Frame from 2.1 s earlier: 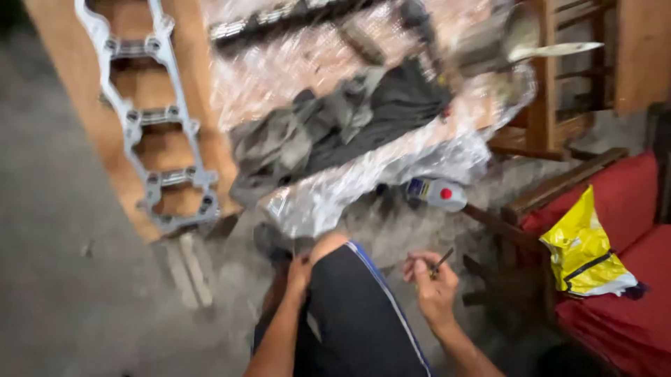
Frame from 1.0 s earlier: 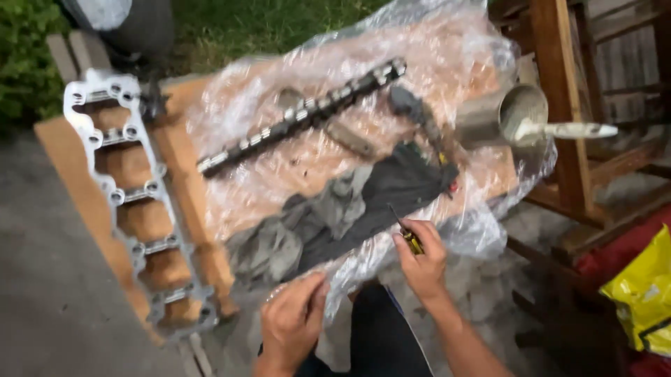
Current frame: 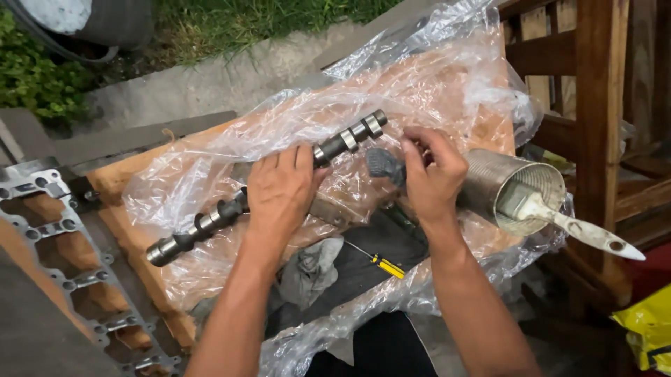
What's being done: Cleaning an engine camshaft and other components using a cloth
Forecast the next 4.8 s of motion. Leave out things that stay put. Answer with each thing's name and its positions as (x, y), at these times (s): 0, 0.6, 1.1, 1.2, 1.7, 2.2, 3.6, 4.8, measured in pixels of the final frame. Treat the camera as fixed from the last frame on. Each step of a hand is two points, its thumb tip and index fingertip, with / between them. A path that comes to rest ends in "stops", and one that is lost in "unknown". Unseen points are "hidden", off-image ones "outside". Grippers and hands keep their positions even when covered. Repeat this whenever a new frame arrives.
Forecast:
steel camshaft: (268, 187) (280, 207) (281, 206) (280, 206) (281, 236) outside outside outside
light grey rag: (306, 274) (306, 274) (306, 274) (306, 274) (306, 274) (287, 314) outside outside
left hand: (324, 175)/(305, 149) (330, 191)/(322, 186) (332, 189)/(323, 184) (334, 191)/(326, 180) (323, 234)/(318, 199) outside/(240, 370) outside outside
right hand: (405, 141)/(407, 133) (394, 138)/(386, 123) (376, 134)/(386, 115) (378, 124)/(383, 112) (398, 235)/(409, 230) (329, 293)/(328, 291) outside outside

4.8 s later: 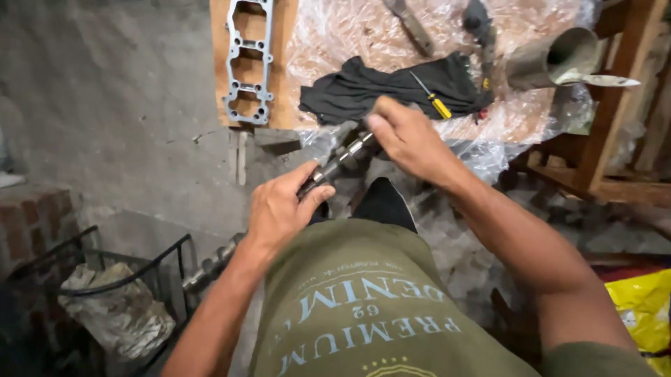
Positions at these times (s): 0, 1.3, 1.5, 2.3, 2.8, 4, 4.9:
steel camshaft: (290, 202) (305, 170) (228, 86) (277, 72) (266, 92) (263, 101) (263, 103)
light grey rag: (369, 134) (447, 192) (447, 194) (419, 181) (385, 118) (367, 115) (370, 108)
left hand: (332, 194)/(320, 166) (318, 202)/(304, 156) (247, 101)/(205, 13) (266, 40)/(266, 43) (255, 80)/(251, 69) (242, 94)/(237, 85) (247, 98)/(241, 89)
right hand: (368, 118)/(373, 124) (470, 202)/(478, 176) (463, 217)/(473, 190) (415, 226)/(434, 199) (388, 120)/(388, 109) (369, 103)/(371, 98) (368, 97)/(372, 94)

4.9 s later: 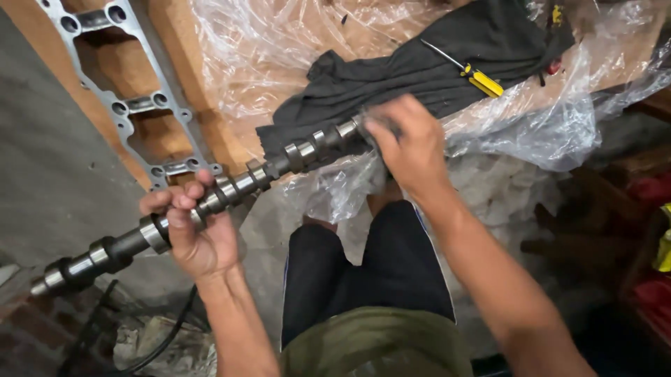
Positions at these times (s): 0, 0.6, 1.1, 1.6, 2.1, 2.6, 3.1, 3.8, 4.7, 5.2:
steel camshaft: (208, 204) (221, 186) (217, 194) (215, 204) (219, 207) (207, 219) (223, 209) (216, 217) (208, 216) (217, 217)
light grey rag: (373, 136) (426, 188) (377, 133) (391, 126) (537, 106) (487, 89) stops
blue-grey scouring pad: outside outside outside outside outside outside (455, 6) (366, 116) (368, 116) (391, 121)
left hand: (178, 214)/(163, 201) (170, 204)/(164, 192) (176, 205)/(168, 206) (182, 217)/(172, 215) (193, 229)/(178, 223) (192, 238)/(183, 226) (200, 228)/(185, 222) (202, 231)/(182, 227) stops
right hand: (366, 121)/(371, 115) (454, 169)/(453, 164) (358, 95)/(362, 91) (378, 93)/(384, 87) (635, 110)/(632, 92) outside unknown

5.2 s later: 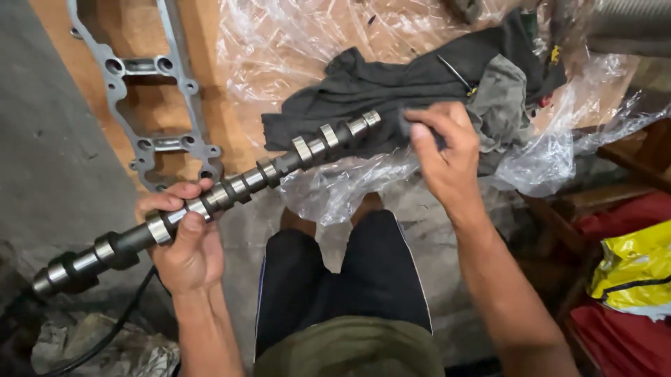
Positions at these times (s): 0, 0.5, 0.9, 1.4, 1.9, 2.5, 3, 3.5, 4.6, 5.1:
steel camshaft: (213, 200) (209, 200) (200, 201) (201, 204) (204, 206) (208, 209) (213, 216) (219, 184) (231, 224) (256, 227)
blue-grey scouring pad: (409, 123) (392, 109) (396, 108) (399, 108) (396, 109) (398, 113) (400, 122) (310, 234) (286, 229) (306, 233)
left hand: (194, 213)/(171, 208) (199, 217)/(171, 211) (202, 217)/(174, 208) (202, 221)/(176, 210) (204, 224)/(178, 213) (207, 221)/(175, 212) (208, 223)/(177, 214) (185, 197)/(168, 194) (204, 299)/(136, 239) outside
right hand: (416, 122)/(407, 111) (378, 111)/(379, 102) (379, 112)/(382, 108) (381, 110)/(383, 109) (381, 113)/(384, 112) (379, 114)/(378, 109) (382, 123)/(383, 117) (309, 217)/(300, 178) (291, 169)/(269, 217) (305, 189)/(287, 220)

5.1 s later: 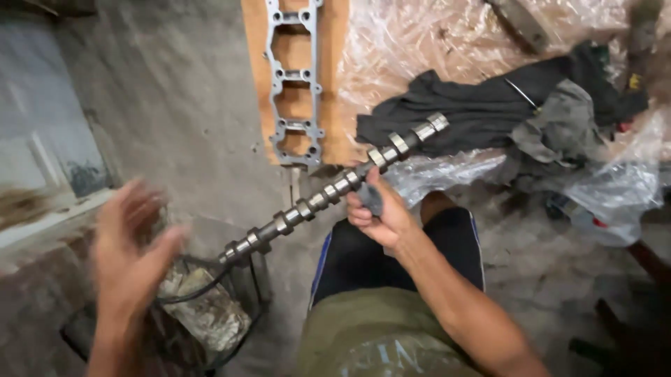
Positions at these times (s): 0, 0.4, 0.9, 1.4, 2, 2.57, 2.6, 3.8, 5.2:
steel camshaft: (335, 190) (343, 213) (345, 199) (344, 201) (343, 200) (345, 201) (345, 201) (352, 187) (352, 194)
blue-grey scouring pad: (370, 199) (379, 214) (478, 137) (441, 104) (443, 108) (443, 108) (445, 114) (452, 114) (451, 115)
left hand: (182, 240)/(144, 198) (345, 244)/(345, 196) (355, 221)/(351, 192) (348, 214)/(345, 189) (342, 212)/(343, 188) (343, 215)/(346, 191) (343, 215)/(345, 191) (342, 209)/(338, 177) (358, 203)/(354, 180)
right hand: (376, 167)/(359, 190) (383, 180)/(366, 182) (463, 142)/(470, 125) (430, 104)/(431, 96) (433, 107)/(431, 100) (433, 108)/(430, 101) (436, 113)/(434, 105) (447, 119)/(446, 111) (445, 115)/(442, 108)

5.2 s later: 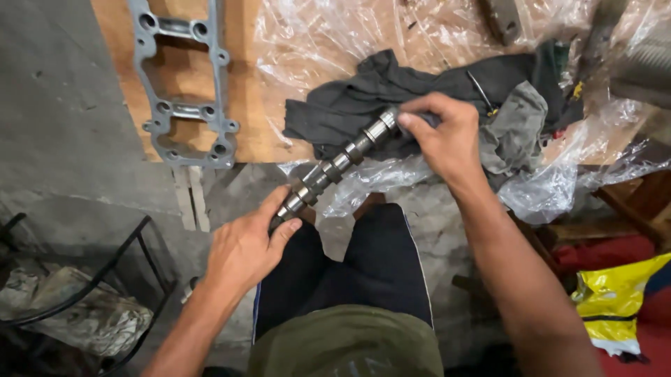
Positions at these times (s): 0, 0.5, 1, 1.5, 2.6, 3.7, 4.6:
blue-grey scouring pad: (409, 117) (410, 119) (406, 115) (392, 115) (433, 135) (408, 129) (403, 121)
left hand: (296, 224)/(287, 190) (297, 225)/(287, 190) (296, 225)/(286, 190) (300, 228)/(276, 191) (296, 238)/(276, 223) (271, 221)/(279, 186) (267, 212)/(276, 184)
right hand: (402, 116)/(401, 107) (401, 117)/(400, 109) (396, 115)/(396, 107) (392, 118)/(395, 112) (430, 134)/(433, 121) (405, 120)/(405, 117) (398, 111)/(398, 108)

